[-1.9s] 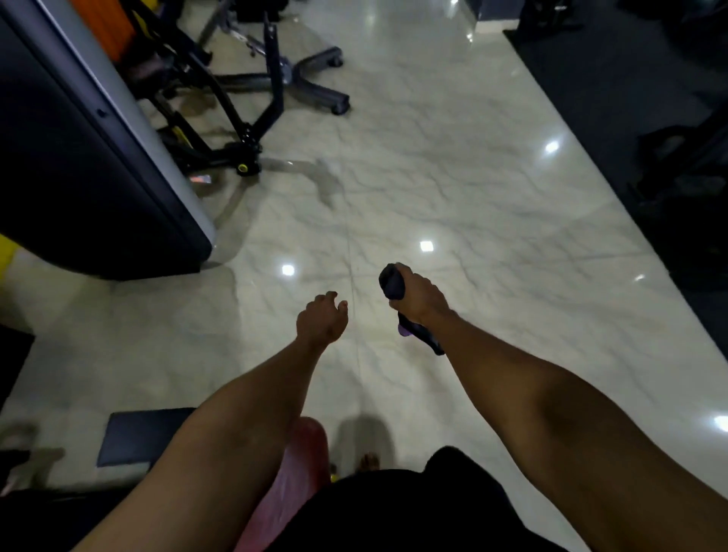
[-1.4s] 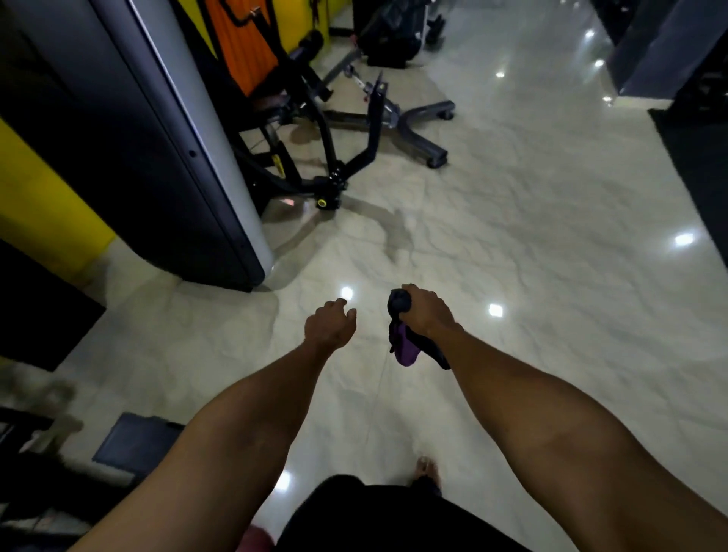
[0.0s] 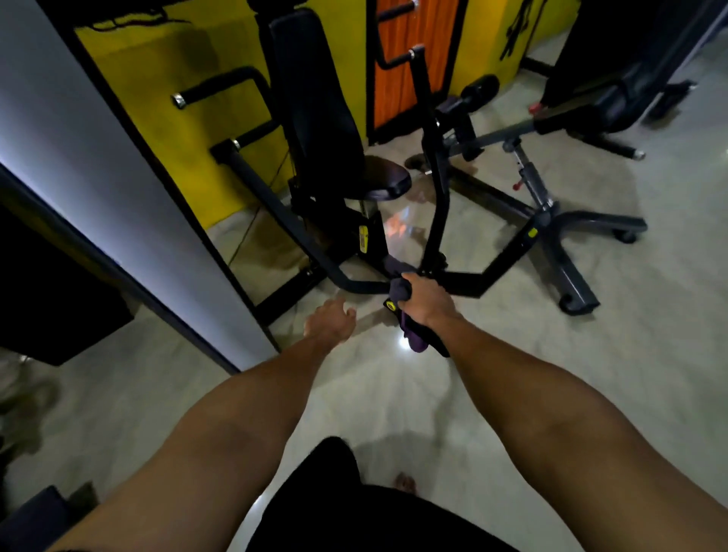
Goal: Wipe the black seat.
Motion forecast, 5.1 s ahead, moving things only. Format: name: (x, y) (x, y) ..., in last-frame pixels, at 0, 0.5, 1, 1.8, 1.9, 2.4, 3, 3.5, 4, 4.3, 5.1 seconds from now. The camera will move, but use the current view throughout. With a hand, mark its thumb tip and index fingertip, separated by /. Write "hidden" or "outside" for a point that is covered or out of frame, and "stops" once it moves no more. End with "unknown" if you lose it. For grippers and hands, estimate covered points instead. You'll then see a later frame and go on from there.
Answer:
purple and black cloth: (409, 316) (385, 194) (355, 86) outside outside outside outside outside outside outside outside
left hand: (351, 306)/(344, 299) (332, 169)/(325, 171) (302, 72)/(292, 75) outside outside outside stops
right hand: (403, 298)/(404, 280) (376, 166)/(380, 156) (345, 62)/(344, 51) outside outside outside outside outside outside outside outside

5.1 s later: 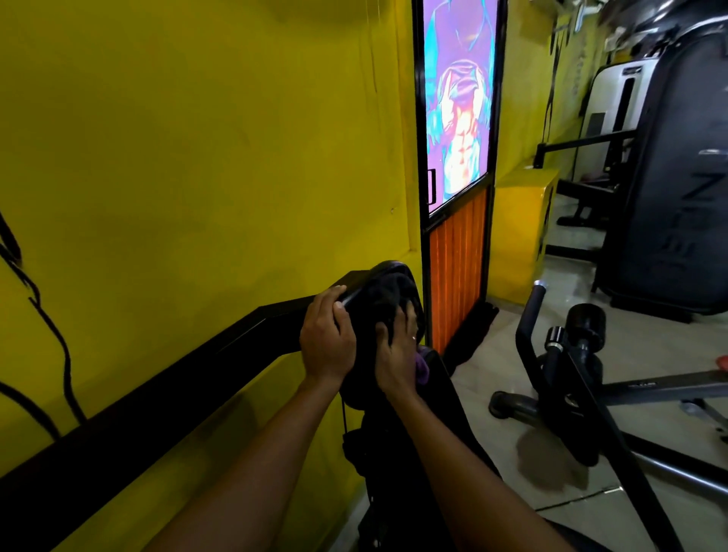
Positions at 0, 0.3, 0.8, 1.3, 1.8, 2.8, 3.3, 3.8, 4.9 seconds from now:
purple and black cloth: (392, 310) (406, 298) (383, 302) (384, 332) (405, 315) (364, 350) (358, 356) (406, 351) (422, 388)
left hand: (338, 301)/(343, 288) (339, 296)/(348, 281) (342, 295)/(348, 280) (339, 296)/(349, 280) (339, 297)/(350, 281) (339, 297)/(349, 283) (339, 296)/(348, 282) (338, 298)/(349, 282) (397, 369)/(394, 346)
right hand: (384, 317)/(398, 299) (402, 283)/(415, 275) (375, 302)/(383, 282) (378, 329)/(388, 313) (418, 295)/(415, 303) (355, 369)/(382, 343) (340, 375)/(374, 335) (361, 383)/(368, 351) (436, 375)/(450, 363)

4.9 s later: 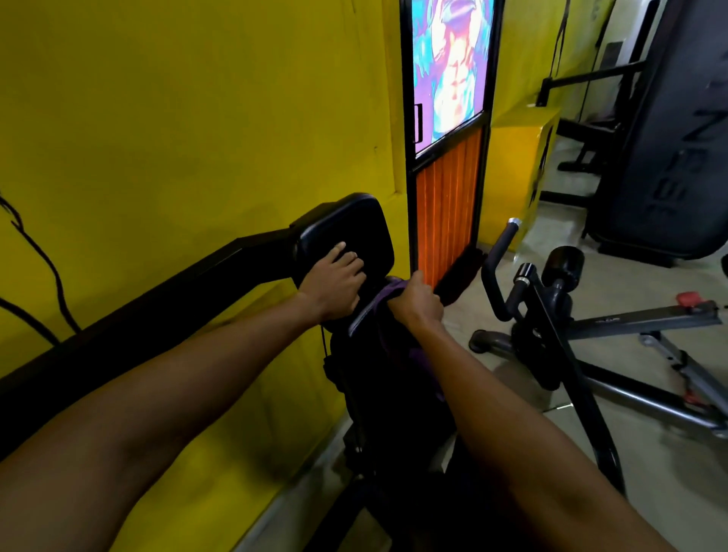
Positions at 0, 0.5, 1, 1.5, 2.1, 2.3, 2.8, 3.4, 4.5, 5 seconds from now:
purple and black cloth: (384, 310) (384, 307) (387, 306) (375, 316) (368, 321) (387, 308) (393, 305) (388, 303) (360, 350) (354, 347)
left hand: (360, 291)/(359, 273) (364, 302)/(372, 271) (366, 299)/(373, 270) (361, 296)/(369, 269) (362, 299)/(372, 271) (362, 299)/(375, 271) (362, 300)/(372, 274) (361, 298)/(369, 272) (362, 301)/(372, 275) (362, 309)/(374, 282)
right hand: (397, 298)/(411, 288) (370, 345)/(380, 307) (389, 297)/(401, 275) (359, 321)/(364, 301) (365, 319)/(367, 302) (385, 291)/(387, 280) (392, 278)/(395, 273) (379, 296)/(390, 284) (353, 351)/(372, 326) (329, 357)/(372, 319)

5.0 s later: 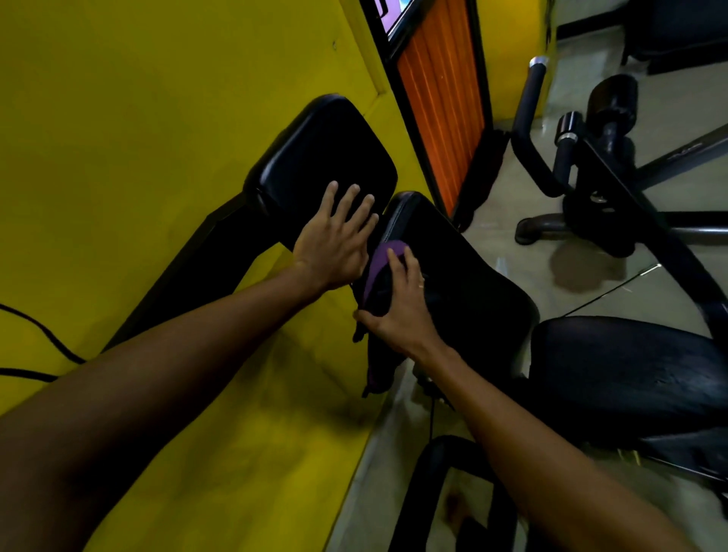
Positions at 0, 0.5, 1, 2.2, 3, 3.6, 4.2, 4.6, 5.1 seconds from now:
purple and black cloth: (381, 290) (400, 311) (406, 330) (469, 314) (459, 258) (459, 271) (456, 294) (473, 319) (478, 351)
left hand: (373, 244)/(377, 207) (373, 243)/(377, 207) (411, 264)/(414, 238) (439, 259)/(442, 222) (440, 257)/(444, 219) (441, 257)/(444, 221) (441, 260)/(444, 224) (439, 288)/(443, 257) (440, 311)/(442, 279)
right hand: (356, 311)/(391, 252) (376, 338)/(406, 276) (406, 310)/(427, 276) (457, 294)/(472, 273) (447, 225)/(446, 218) (447, 241)/(457, 238) (441, 272)/(458, 251) (460, 297)/(476, 284) (465, 329)/(478, 314)

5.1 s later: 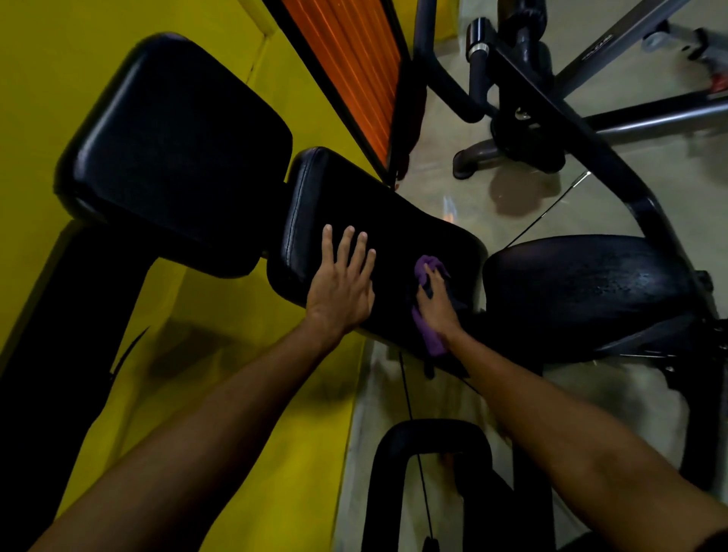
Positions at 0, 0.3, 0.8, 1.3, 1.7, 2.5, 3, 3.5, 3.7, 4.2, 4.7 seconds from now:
purple and black cloth: (430, 305) (401, 328) (392, 310) (417, 321) (421, 322) (453, 278) (453, 279) (449, 252) (462, 253) (459, 262) (448, 289)
left hand: (376, 279)/(373, 241) (377, 279)/(373, 241) (380, 280)/(373, 242) (383, 270)/(380, 235) (391, 249)/(391, 219) (415, 223)/(413, 192) (419, 221)/(413, 193) (421, 221)/(412, 193) (423, 221)/(411, 194) (427, 227)/(411, 196) (428, 230)/(416, 197)
right hand: (412, 286)/(423, 266) (379, 343)/(398, 292) (366, 347)/(382, 288) (404, 313)/(409, 291) (420, 306)/(422, 283) (448, 245)/(463, 237) (447, 250)/(458, 237) (430, 209)/(428, 214) (463, 223)/(459, 226) (458, 229)/(465, 230) (435, 261)/(453, 247)

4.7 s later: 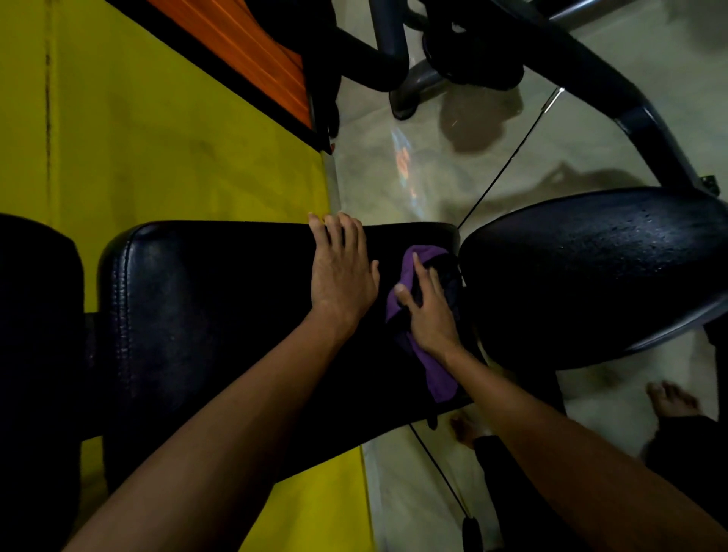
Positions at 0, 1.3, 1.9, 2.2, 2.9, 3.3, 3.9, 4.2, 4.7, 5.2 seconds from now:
purple and black cloth: (423, 316) (452, 358) (471, 384) (453, 403) (509, 299) (512, 288) (520, 282) (495, 247) (534, 257) (549, 246)
left hand: (376, 256)/(345, 213) (419, 367)/(407, 320) (434, 364)/(421, 320) (441, 368)/(427, 321) (474, 351)/(462, 316) (488, 315)/(473, 297) (475, 292)/(454, 279) (478, 294)/(454, 283) (487, 291)/(464, 274) (487, 290)/(464, 273)
right hand: (396, 285)/(415, 254) (444, 330)/(451, 305) (466, 353)/(468, 338) (452, 381)/(456, 354) (497, 322)/(501, 285) (496, 333)/(486, 295) (514, 291)/(506, 258) (454, 274)/(454, 241) (492, 252)/(480, 232) (512, 235)/(505, 212)

